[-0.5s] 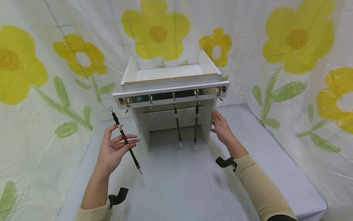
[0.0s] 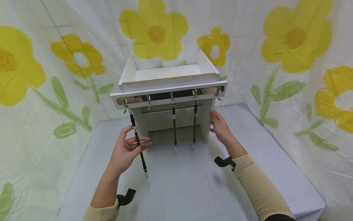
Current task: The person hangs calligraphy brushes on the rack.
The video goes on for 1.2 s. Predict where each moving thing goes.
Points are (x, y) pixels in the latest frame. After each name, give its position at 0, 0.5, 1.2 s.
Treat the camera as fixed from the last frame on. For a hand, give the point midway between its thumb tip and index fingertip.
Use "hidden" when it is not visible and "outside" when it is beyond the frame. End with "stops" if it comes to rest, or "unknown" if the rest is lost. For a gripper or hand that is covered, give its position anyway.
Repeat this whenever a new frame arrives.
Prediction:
brown calligraphy brush with white tip: (139, 145) (149, 147) (151, 146)
left hand: (138, 136) (147, 138) (149, 135)

